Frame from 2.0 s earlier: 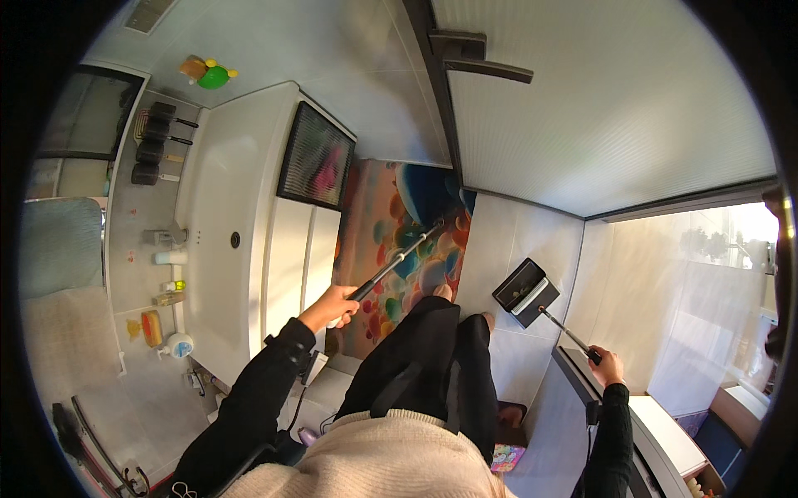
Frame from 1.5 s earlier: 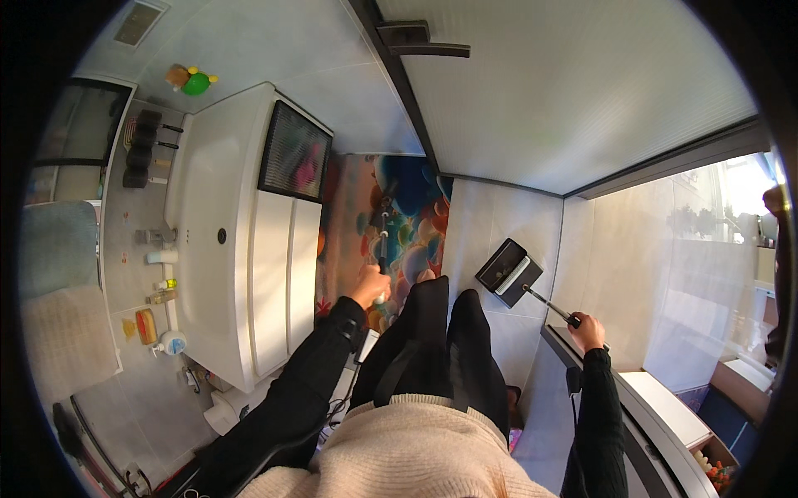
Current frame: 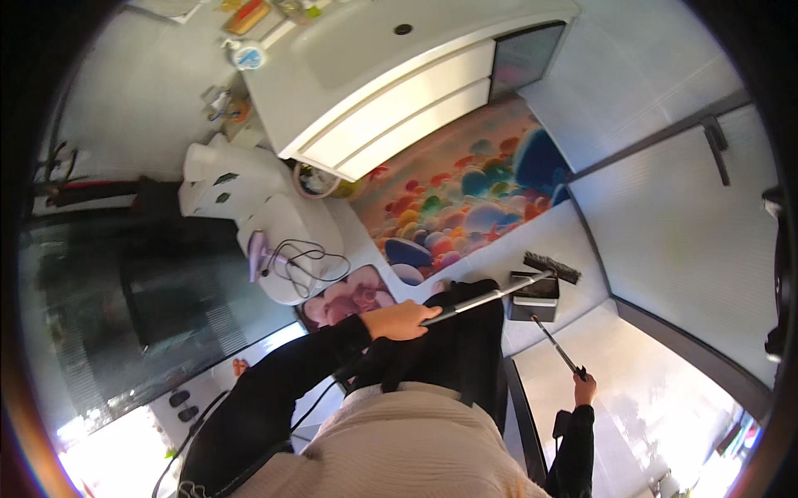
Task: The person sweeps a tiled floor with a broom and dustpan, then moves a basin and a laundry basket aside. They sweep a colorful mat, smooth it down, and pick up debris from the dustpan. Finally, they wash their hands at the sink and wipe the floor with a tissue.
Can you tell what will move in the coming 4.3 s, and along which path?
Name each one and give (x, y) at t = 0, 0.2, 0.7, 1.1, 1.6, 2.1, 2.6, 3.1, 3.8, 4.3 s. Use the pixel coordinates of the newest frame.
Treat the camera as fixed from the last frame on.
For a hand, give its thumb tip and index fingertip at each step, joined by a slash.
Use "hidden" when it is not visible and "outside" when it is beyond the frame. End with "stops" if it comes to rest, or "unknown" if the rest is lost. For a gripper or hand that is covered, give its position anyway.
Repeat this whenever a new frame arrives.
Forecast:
broom with metal handle and black head: (501, 293) (492, 285) (518, 266) (509, 282) (498, 273) stops
black long-handled dustpan: (534, 299) (533, 298) (535, 291) (522, 283) stops
left hand: (425, 331)/(441, 309) (401, 327)/(421, 304) (436, 290)/(455, 278) (438, 293)/(451, 286) (405, 258)/(407, 249) (372, 268)/(366, 267) (377, 261)/(377, 262) (379, 263)/(379, 264) (378, 267)/(376, 265) (386, 262)/(385, 265)
right hand: (574, 376)/(582, 374) (577, 370)/(597, 361) (536, 314)/(541, 309) (528, 268)/(530, 264) (537, 221)/(547, 220) (551, 211)/(556, 214) (555, 206)/(556, 212) (558, 207)/(559, 213) (557, 209)/(557, 215) (569, 205)/(567, 209)

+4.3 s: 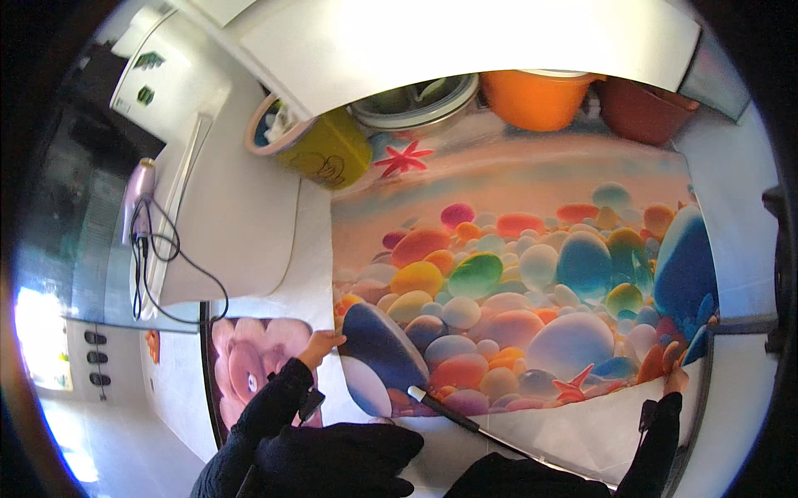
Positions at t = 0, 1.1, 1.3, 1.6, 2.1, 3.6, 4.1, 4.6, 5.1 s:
colorful pebble-print mat: (524, 274) (519, 276) (519, 282) (524, 272) (524, 272) (554, 260) (563, 247) (605, 242) (603, 233)
left hand: (347, 338)/(346, 341) (344, 354)/(339, 361) (343, 359)/(349, 349) (360, 349)/(368, 341) (504, 279)/(510, 269) (495, 348)/(499, 289) (528, 318)/(523, 291) (622, 211)/(626, 186) (636, 96)/(641, 106)
right hand: (681, 357)/(674, 362) (670, 362)/(667, 363) (661, 371)/(674, 366) (611, 344)/(622, 320) (517, 311)/(522, 308) (641, 345)/(672, 297) (639, 344)/(671, 296) (635, 286)/(658, 262) (616, 171)/(644, 157)

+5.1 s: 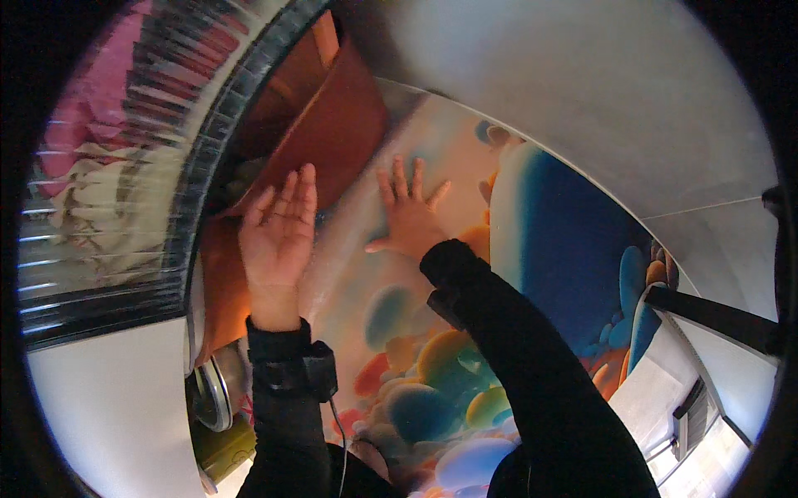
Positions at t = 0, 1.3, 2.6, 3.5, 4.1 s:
colorful pebble-print mat: (424, 326) (420, 322) (449, 337) stops
left hand: (260, 188)/(286, 173) (275, 163)/(261, 161) (575, 193)/(569, 180) (574, 180)/(566, 174) (584, 179)/(578, 180)
right hand: (372, 246)/(387, 171) (358, 197)/(386, 141) (587, 317)/(606, 289) unknown

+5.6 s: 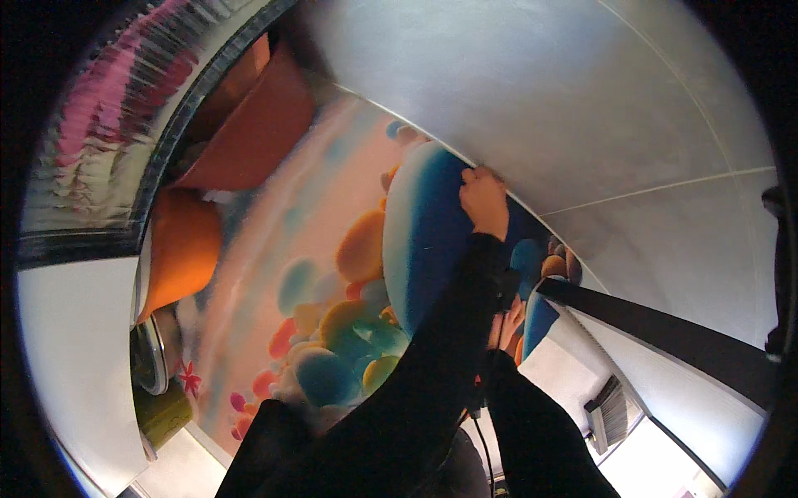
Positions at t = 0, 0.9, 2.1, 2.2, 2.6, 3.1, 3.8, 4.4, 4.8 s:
left hand: (493, 181)/(484, 178) (449, 223)/(458, 223) (578, 406)/(585, 395) (564, 397)/(588, 384) (414, 265)/(428, 245) (488, 211)/(498, 190) (482, 197)/(482, 189) (520, 420)/(537, 421) (493, 471)/(498, 475)
right hand: (489, 305)/(508, 288) (480, 304)/(496, 280) (482, 297)/(498, 276) (481, 297)/(497, 275) (480, 299)/(495, 279) (483, 306)/(497, 284) (484, 305)/(498, 285) (444, 422)/(452, 406) (454, 486)/(463, 489)

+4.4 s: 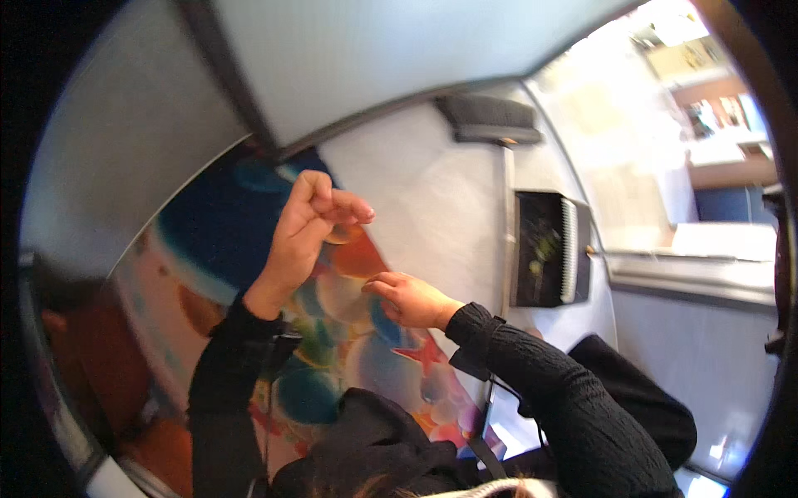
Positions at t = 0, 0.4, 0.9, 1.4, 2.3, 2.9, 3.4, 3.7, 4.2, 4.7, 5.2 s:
left hand: (338, 222)/(335, 203) (481, 271)/(491, 266) (516, 266)/(522, 260) (512, 242)/(519, 238) (519, 260)/(525, 257) (520, 266)/(526, 262) (522, 269)/(529, 265) (522, 266)/(528, 260) (518, 271)/(525, 266) (513, 267)/(517, 269) (522, 261)/(537, 246)
right hand: (390, 305)/(372, 289) (504, 319)/(512, 310) (503, 312)/(517, 302) (530, 241)/(544, 240) (533, 257)/(530, 258) (530, 261)/(530, 264) (536, 261)/(532, 261) (539, 262)/(536, 253) (537, 258)/(535, 250) (546, 257)/(542, 254) (545, 268)/(540, 264)

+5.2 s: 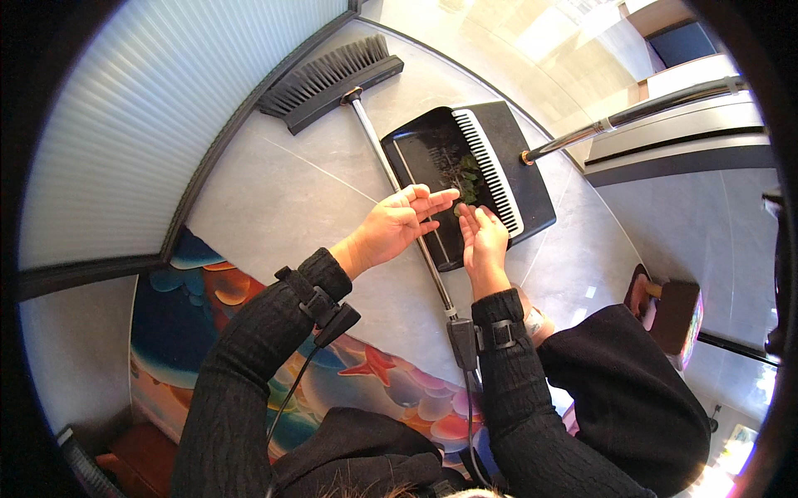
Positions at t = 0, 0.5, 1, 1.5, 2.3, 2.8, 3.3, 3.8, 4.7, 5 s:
left hand: (422, 222)/(432, 195) (440, 203)/(446, 201) (446, 205)/(441, 216) (447, 194)/(449, 201) (412, 173)/(433, 169) (396, 175)/(418, 190) (413, 197)/(427, 209) (422, 208)/(420, 211) (393, 240)/(392, 224) (356, 259)/(364, 252)
right hand: (480, 205)/(475, 201) (515, 195)/(524, 192) (473, 211)/(473, 220) (473, 221)/(481, 204) (472, 230)/(474, 214) (452, 206)/(443, 193) (423, 219)/(430, 178) (461, 245)/(464, 235) (399, 319)/(402, 311) (397, 307)/(405, 310)

